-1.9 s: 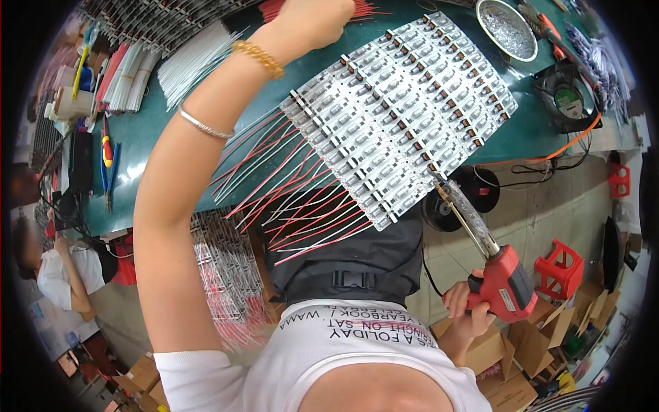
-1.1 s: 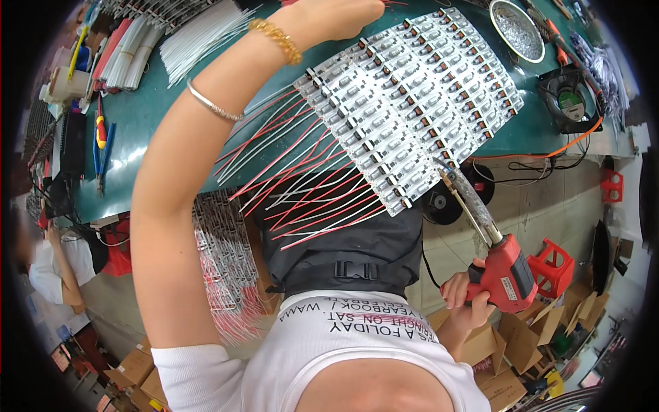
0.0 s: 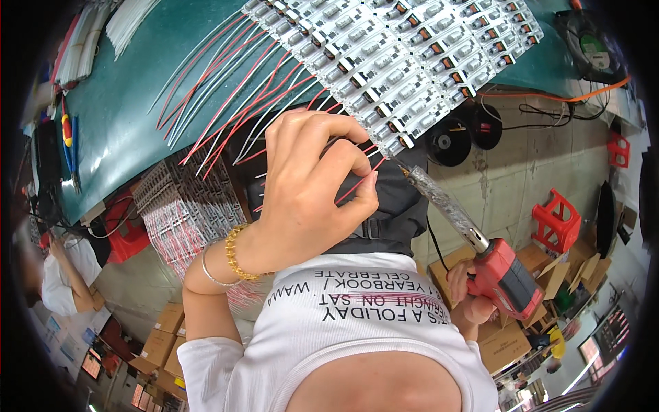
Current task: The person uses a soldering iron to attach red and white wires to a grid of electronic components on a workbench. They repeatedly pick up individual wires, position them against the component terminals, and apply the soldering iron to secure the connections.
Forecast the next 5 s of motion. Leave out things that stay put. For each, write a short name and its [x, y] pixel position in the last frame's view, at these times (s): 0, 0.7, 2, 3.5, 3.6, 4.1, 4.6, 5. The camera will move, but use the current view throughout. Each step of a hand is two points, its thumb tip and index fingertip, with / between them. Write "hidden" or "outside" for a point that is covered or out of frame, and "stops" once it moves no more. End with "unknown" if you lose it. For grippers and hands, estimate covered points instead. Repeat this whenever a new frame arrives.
red soldering gun: [498, 268] [498, 271] [585, 163] [527, 67] [526, 66] [517, 72] stops
single red wire: [357, 184] [358, 185] [333, 210] hidden hidden hidden hidden hidden
small bunch of red wires: hidden hidden outside [287, 4] stops
left hand: [354, 178]/[355, 170] [353, 179]/[356, 172] outside outside stops
right hand: [483, 312]/[470, 258] [485, 301]/[471, 276] [566, 208]/[544, 175] [552, 117]/[486, 91] [550, 114]/[485, 91] [514, 129]/[485, 94] [509, 120]/[486, 94] [524, 119]/[484, 99]

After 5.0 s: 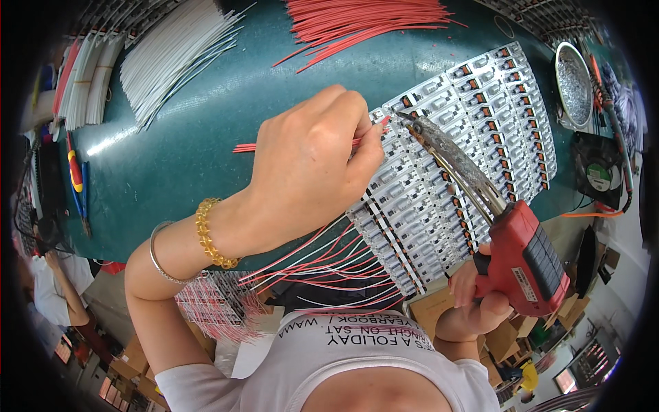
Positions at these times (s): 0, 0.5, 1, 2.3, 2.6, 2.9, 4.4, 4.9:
red soldering gun: [518, 245] [521, 252] [524, 254] [514, 266] [520, 270] [509, 267] [605, 210] [546, 288]
small bunch of red wires: [354, 142] [354, 142] [348, 136] [339, 150] [347, 162] [346, 163] [342, 164] [340, 161]
left hand: [369, 129]/[350, 136] [370, 129]/[349, 136] [370, 124]/[348, 131] [377, 143]/[372, 142] [382, 155]/[381, 150] [382, 152]/[379, 151] [383, 163]/[375, 160] [386, 169]/[388, 166]
right hand: [502, 302]/[486, 242] [491, 312]/[490, 245] [510, 310]/[486, 241] [492, 320]/[479, 251] [498, 322]/[481, 252] [493, 313]/[476, 255] [593, 222]/[585, 197] [522, 335]/[511, 268]

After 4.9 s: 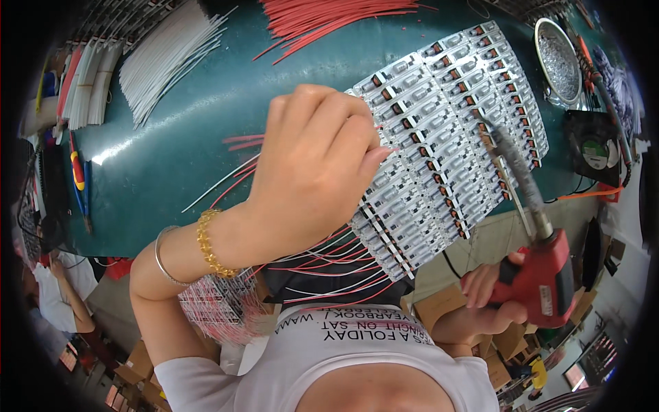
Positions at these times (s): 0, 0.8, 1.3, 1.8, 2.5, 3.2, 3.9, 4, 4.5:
red soldering gun: [546, 268] [508, 269] [523, 259] [525, 256] [512, 277] [508, 271] [516, 280] [516, 280] [508, 280]
small bunch of red wires: hidden hidden hidden outside [363, 179] [360, 179] [361, 201] [358, 205] [368, 199]
left hand: [363, 148]/[362, 144] [367, 147]/[367, 146] [380, 70]/[380, 55] outside [363, 171]/[364, 170] [361, 170]/[362, 173] [370, 186]/[371, 193] [374, 186]/[371, 193] [378, 181]/[376, 187]
right hand: [523, 320]/[507, 250] [483, 322]/[471, 250] [508, 305]/[487, 240] [511, 294]/[493, 240] [487, 335]/[471, 268] [481, 332]/[469, 265] [498, 335]/[479, 261] [495, 339]/[478, 264] [495, 337]/[476, 272]

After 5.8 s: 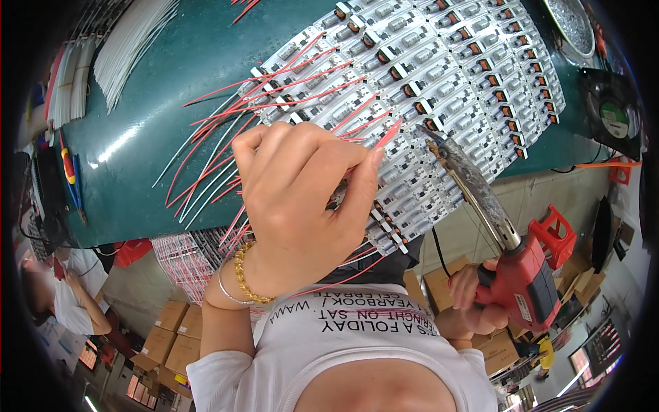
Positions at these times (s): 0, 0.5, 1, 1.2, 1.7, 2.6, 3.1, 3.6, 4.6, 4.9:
red soldering gun: [521, 273] [512, 274] [520, 272] [523, 277] [508, 281] [513, 289] [509, 290] [516, 294] [520, 290] [525, 282]
small bunch of red wires: [345, 180] [348, 181] [344, 181] [342, 183] [341, 182] [357, 191] [359, 193] [364, 194] [367, 196] [314, 155]
left hand: [365, 156]/[360, 163] [365, 154]/[360, 162] [364, 156]/[360, 163] [363, 165]/[364, 166] [359, 168]/[362, 166] [385, 175]/[390, 181] [387, 176]/[384, 189] [393, 181]/[399, 186] [393, 189]/[402, 192] [319, 154]/[331, 146]
right hand: [505, 332]/[487, 252] [494, 330]/[479, 262] [502, 326]/[488, 242] [502, 335]/[490, 255] [492, 330]/[480, 260] [497, 336]/[484, 264] [469, 328]/[472, 269] [492, 345]/[488, 274] [497, 338]/[494, 262] [503, 330]/[496, 260]

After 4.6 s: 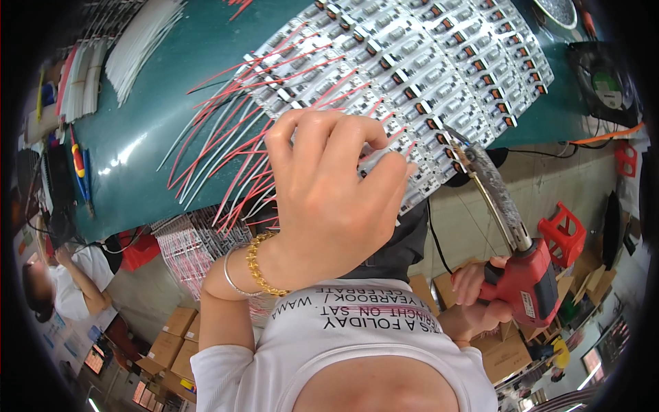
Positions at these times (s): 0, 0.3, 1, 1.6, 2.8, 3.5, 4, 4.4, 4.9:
red soldering gun: [527, 273] [532, 264] [526, 274] [504, 284] [534, 256] [532, 253] [514, 297] [505, 286] [511, 291]
small bunch of red wires: [366, 183] [312, 143] [312, 143] [312, 143] [312, 143] [312, 143] hidden hidden hidden
single red wire: hidden hidden [363, 164] [380, 177] [361, 179] [361, 179] hidden hidden hidden
few red wires: hidden hidden hidden hidden hidden outside [390, 204] [394, 202] [392, 199]
left hand: [382, 161]/[389, 161] [308, 127]/[316, 115] [367, 150]/[375, 148] [398, 161]/[405, 164] outside outside [388, 194]/[395, 192] [390, 190]/[397, 190] [387, 187]/[393, 189]
right hand: [504, 327]/[497, 246] [511, 318]/[499, 243] [508, 322]/[495, 251] [485, 322]/[474, 268] [519, 295]/[505, 235] [514, 295]/[501, 237] [497, 335]/[487, 270] [486, 330]/[475, 271] [490, 332]/[485, 264]

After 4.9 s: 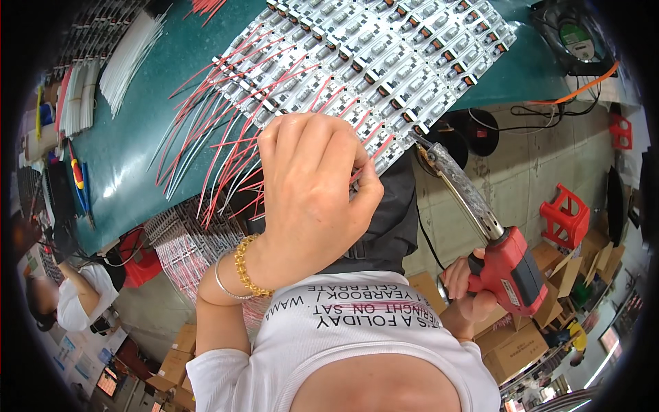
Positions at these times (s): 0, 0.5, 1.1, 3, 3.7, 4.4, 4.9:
red soldering gun: [508, 263] [505, 265] [515, 261] [460, 79] [466, 94] [494, 108] [460, 105]
few red wires: [357, 174] [374, 182] [383, 178] hidden hidden hidden hidden
left hand: [353, 164]/[355, 162] [369, 174]/[371, 176] [373, 172]/[376, 172] [249, 46]/[238, 55] [248, 45]/[238, 54] [251, 45]/[240, 54] [259, 51]/[243, 59]
right hand: [490, 309]/[476, 239] [490, 309]/[473, 250] [500, 304]/[484, 236] [445, 147]/[426, 122] [420, 172]/[435, 120] [481, 182]/[445, 121] [436, 176]/[429, 134]

